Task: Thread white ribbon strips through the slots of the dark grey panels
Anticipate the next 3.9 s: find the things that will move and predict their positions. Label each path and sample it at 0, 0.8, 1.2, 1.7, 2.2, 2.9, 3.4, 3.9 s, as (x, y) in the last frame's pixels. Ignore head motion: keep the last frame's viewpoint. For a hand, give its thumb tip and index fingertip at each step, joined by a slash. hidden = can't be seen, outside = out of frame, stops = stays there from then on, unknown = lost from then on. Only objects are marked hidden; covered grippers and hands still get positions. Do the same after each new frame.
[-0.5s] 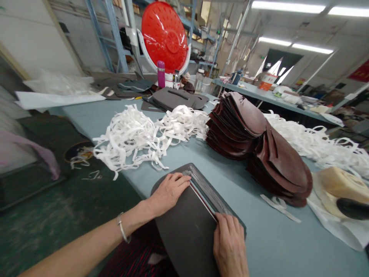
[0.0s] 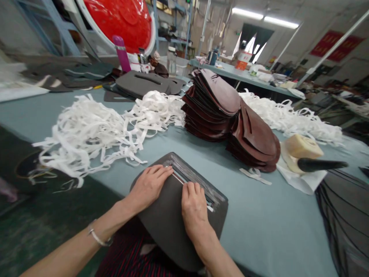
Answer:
white ribbon strip: (186, 184) (185, 187) (192, 193) (192, 191) (190, 184) (193, 190) stops
white ribbon strip: hidden hidden hidden hidden hidden (168, 140) (198, 154) (204, 157)
left hand: (164, 180)/(175, 172) (197, 214)/(206, 205) (178, 191)/(181, 176) (177, 192)/(176, 172) (160, 171)/(163, 165) (155, 135)/(157, 131) (174, 145)/(172, 134) (172, 143)/(175, 137)
right hand: (189, 193)/(184, 189) (221, 222)/(213, 222) (219, 225)/(209, 222) (218, 223)/(208, 216) unknown

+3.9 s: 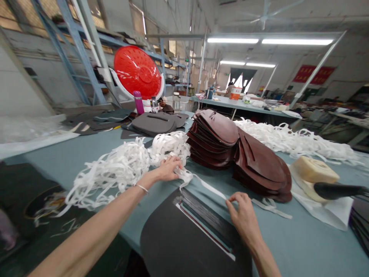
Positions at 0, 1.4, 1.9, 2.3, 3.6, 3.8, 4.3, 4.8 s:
white ribbon strip: (211, 189) (205, 159) (203, 191) (205, 256) (208, 225) (209, 225) (209, 226) (201, 221)
left hand: (178, 175)/(181, 169) (169, 173)/(168, 171) (199, 192)/(196, 196) (176, 240)/(171, 245) (180, 207)/(171, 213) (179, 207)/(171, 208) (174, 224)/(192, 214) (172, 223)/(187, 212)
right hand: (227, 198)/(229, 200) (214, 163)/(211, 172) (211, 197)/(214, 206) (238, 264)/outside (250, 246)/(252, 260) (250, 247)/(252, 259) (250, 249)/(251, 258) (222, 241)/(213, 233)

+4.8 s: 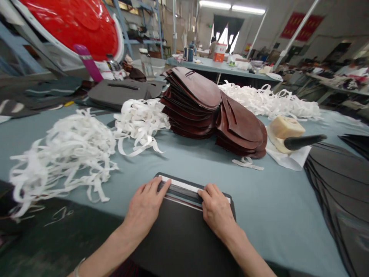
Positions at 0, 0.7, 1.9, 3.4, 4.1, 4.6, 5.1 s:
dark grey slotted panel: (182, 227) (182, 227) (182, 227) (182, 227) (182, 227) (183, 217) (184, 222)
white ribbon strip: (186, 186) (196, 188) (190, 187) (181, 179) (193, 179) stops
white ribbon strip: hidden hidden hidden hidden (108, 189) (158, 192) (192, 193)
white ribbon strip: hidden hidden hidden hidden hidden (161, 187) (143, 173)
left hand: (156, 194)/(171, 182) (157, 192)/(163, 179) (159, 192)/(168, 179) (133, 188)/(142, 177) (77, 186)/(88, 175) (141, 196)/(139, 178) (144, 171)/(145, 169)
right hand: (205, 198)/(197, 194) (174, 176)/(176, 179) (204, 194)/(196, 191) unknown

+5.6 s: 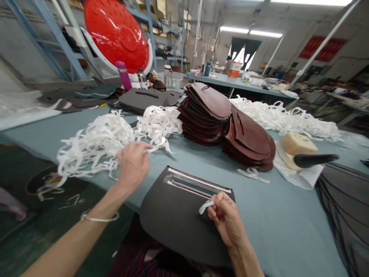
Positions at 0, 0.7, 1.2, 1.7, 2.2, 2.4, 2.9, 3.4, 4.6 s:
dark grey slotted panel: (186, 217) (186, 217) (189, 214) (185, 204) (192, 185) (184, 179) stops
white ribbon strip: (206, 205) (200, 216) (197, 220) (181, 191) (185, 180) (193, 209) (179, 195) (180, 197) (182, 195)
white ribbon strip: (144, 151) (145, 165) stops
left hand: (150, 157)/(156, 152) (186, 209)/(178, 215) (185, 227)/(182, 218) (184, 176)/(185, 176) (193, 174)/(190, 179) (189, 177)/(189, 184) (160, 186)/(158, 190) (154, 188)/(153, 192) (153, 186)/(155, 185)
right hand: (214, 196)/(219, 204) (218, 215)/(226, 219) (222, 187)/(223, 185) (205, 222)/(199, 220) (195, 178)/(193, 181) (195, 174)/(189, 177) (199, 200)/(203, 209) (205, 203)/(208, 210) (208, 200)/(210, 208)

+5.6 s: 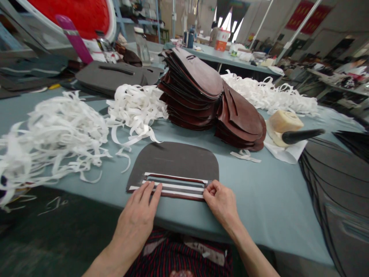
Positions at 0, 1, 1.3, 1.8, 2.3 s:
white ribbon strip: (179, 186) (170, 178) (171, 179) (185, 186) (176, 184)
left hand: (151, 203)/(162, 185) (152, 184)/(154, 175) (152, 184)/(152, 176) (147, 184)/(155, 170) (150, 185)/(155, 173)
right hand: (210, 191)/(209, 194) (195, 178)/(194, 181) (193, 178)/(193, 182) (157, 176)/(151, 175) (205, 201)/(197, 194)

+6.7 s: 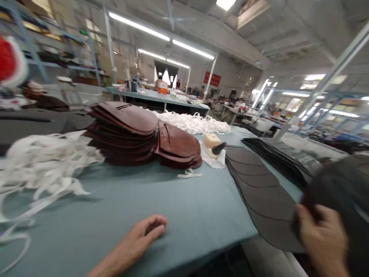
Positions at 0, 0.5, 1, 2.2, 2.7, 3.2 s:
dark grey slotted panel: hidden (159, 226) (143, 262) outside (102, 267) (104, 258)
white ribbon strip: (24, 242) (24, 242) (24, 242) (24, 242) (24, 242) (44, 229)

